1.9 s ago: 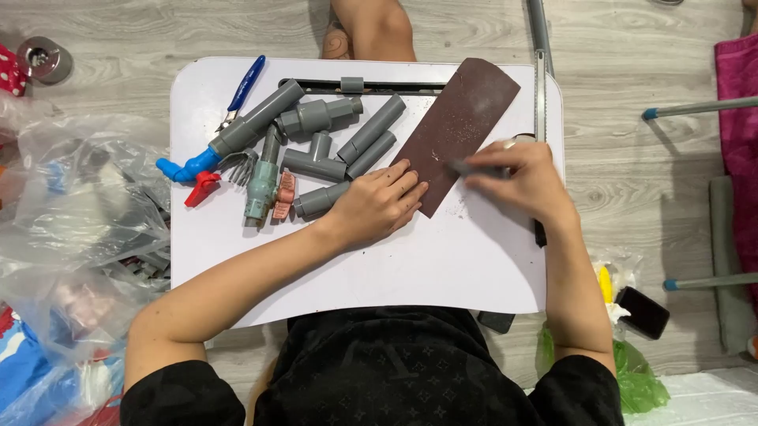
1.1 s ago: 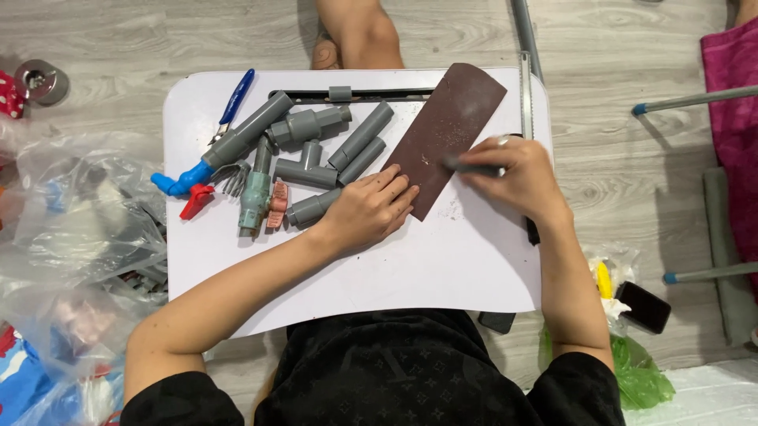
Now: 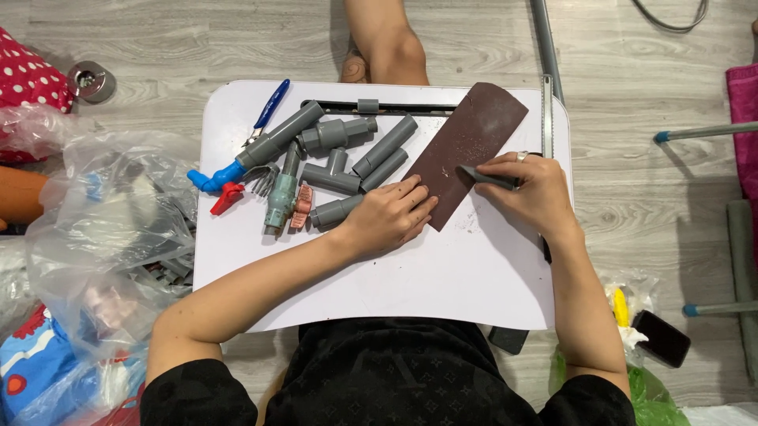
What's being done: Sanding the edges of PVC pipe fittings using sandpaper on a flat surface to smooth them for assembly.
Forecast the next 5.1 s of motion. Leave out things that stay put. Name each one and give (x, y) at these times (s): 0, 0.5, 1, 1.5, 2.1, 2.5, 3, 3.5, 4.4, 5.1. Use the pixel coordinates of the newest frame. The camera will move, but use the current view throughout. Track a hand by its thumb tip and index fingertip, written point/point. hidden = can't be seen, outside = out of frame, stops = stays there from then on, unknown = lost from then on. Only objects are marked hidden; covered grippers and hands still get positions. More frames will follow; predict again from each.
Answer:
short gray PVC pipe with angled cut end: (488, 178) (485, 179) (481, 175) (481, 174) (478, 181) (477, 182) (478, 183) (477, 181) (475, 194) (472, 197)
right hand: (478, 187)/(479, 171) (477, 189)/(476, 172) (473, 188)/(471, 171) (470, 186)/(472, 167) (467, 191)/(470, 174) (467, 195)/(472, 174) (467, 195)/(472, 174) (469, 193)/(472, 174) (465, 204)/(467, 187) (468, 204)/(468, 189)

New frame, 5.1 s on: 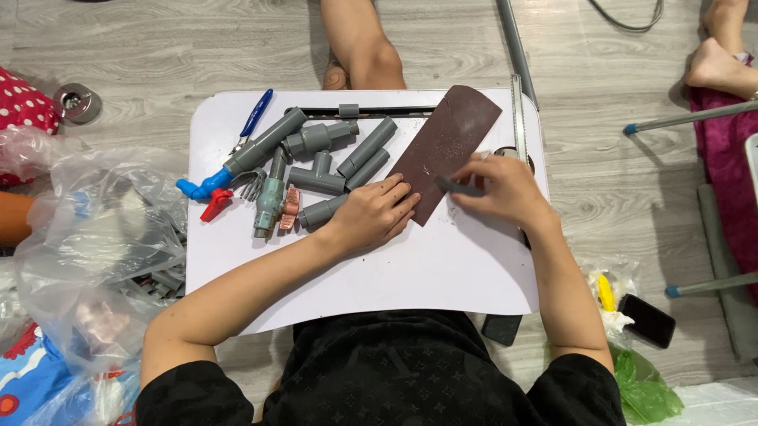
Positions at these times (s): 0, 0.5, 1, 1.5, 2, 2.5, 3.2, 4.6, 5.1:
short gray PVC pipe with angled cut end: (459, 188) (463, 187) (477, 172) (463, 193) (476, 184) (479, 184) (459, 191) (466, 181) (462, 185)
right hand: (456, 195)/(455, 181) (456, 196)/(456, 182) (469, 183)/(473, 164) (456, 203)/(458, 185) (471, 198)/(472, 176) (475, 193)/(475, 176) (452, 199)/(453, 182) (457, 190)/(459, 173) (455, 192)/(456, 177)

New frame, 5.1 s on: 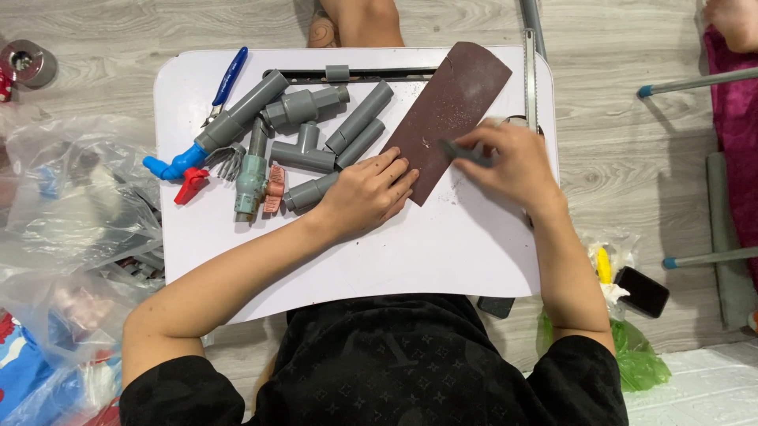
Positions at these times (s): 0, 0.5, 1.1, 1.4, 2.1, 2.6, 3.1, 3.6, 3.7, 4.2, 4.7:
short gray PVC pipe with angled cut end: (467, 155) (454, 168) (458, 165) (456, 165) (473, 150) (464, 159) (459, 165) (475, 154) (461, 168) (472, 163) (479, 157)
right hand: (458, 163)/(459, 146) (446, 180)/(447, 163) (451, 172)/(451, 158) (450, 173)/(452, 159) (466, 162)/(468, 141) (458, 168)/(457, 151) (450, 175)/(452, 157) (466, 165)/(468, 146) (454, 181)/(453, 162) (464, 174)/(464, 154) (469, 167)/(472, 147)

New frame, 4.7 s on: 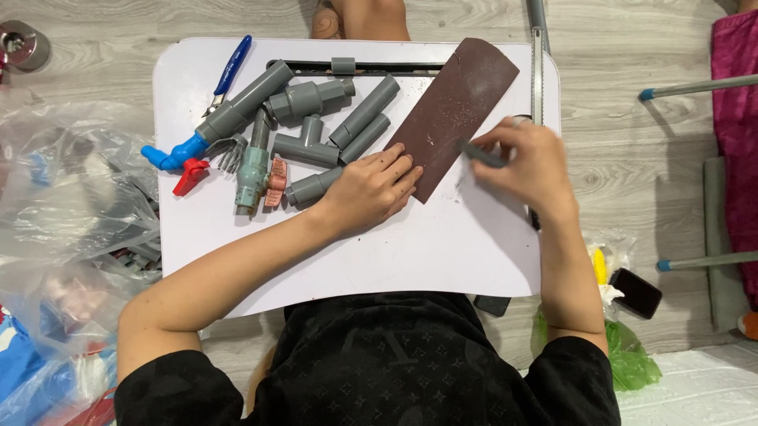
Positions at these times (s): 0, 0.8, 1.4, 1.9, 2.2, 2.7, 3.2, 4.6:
short gray PVC pipe with angled cut end: (483, 155) (466, 158) (469, 161) (466, 153) (475, 139) (479, 133) (480, 127) (469, 125)
left hand: (413, 187)/(417, 168) (413, 187)/(418, 168) (407, 185)/(412, 166) (409, 178)/(412, 158) (410, 177)/(413, 156) (403, 177)/(408, 156) stops
right hand: (473, 165)/(476, 145) (457, 163)/(461, 148) (461, 165)/(457, 143) (449, 160)/(448, 142) (456, 133)/(455, 132) (455, 129)/(458, 130) (451, 125)/(462, 126) (455, 126)/(457, 111)

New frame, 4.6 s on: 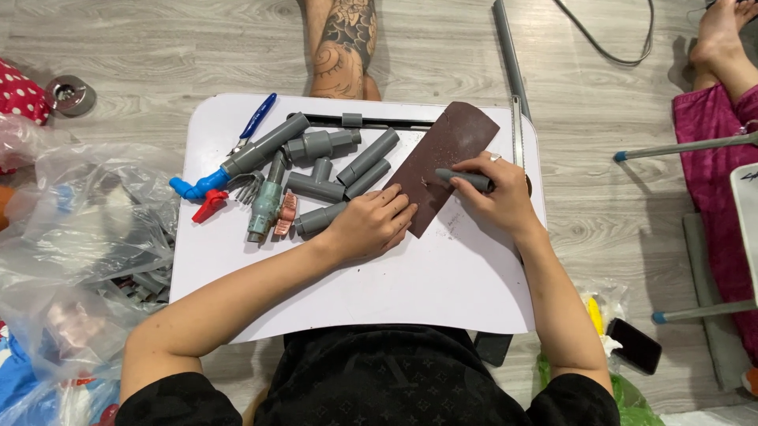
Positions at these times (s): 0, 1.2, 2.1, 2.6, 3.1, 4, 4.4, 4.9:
short gray PVC pipe with angled cut end: (464, 180) (462, 189) (450, 202) (449, 205) (462, 192) (461, 189) (458, 197) (454, 197)
right hand: (452, 181)/(453, 169) (454, 187)/(449, 172) (441, 204)/(438, 188) (441, 208)/(437, 194) (454, 194)/(453, 179) (452, 193)/(451, 178) (447, 199)/(445, 185) (446, 199)/(439, 184)

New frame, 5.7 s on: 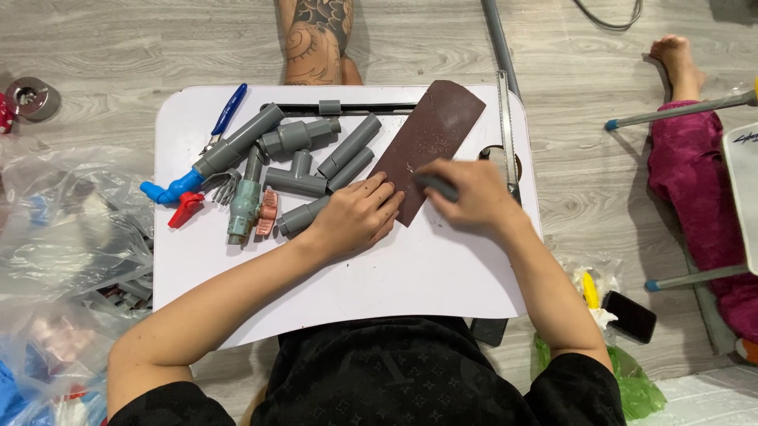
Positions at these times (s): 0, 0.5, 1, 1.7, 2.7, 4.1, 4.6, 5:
short gray PVC pipe with angled cut end: (438, 186) (451, 170) (437, 185) (454, 170) (443, 184) (448, 180) (454, 170) (448, 185)
right hand: (427, 191)/(420, 174) (442, 174)/(436, 155) (430, 187)/(420, 173) (445, 174)/(440, 153) (429, 185)/(421, 170) (436, 186)/(423, 168) (444, 175)/(438, 155) (436, 195)/(428, 176)

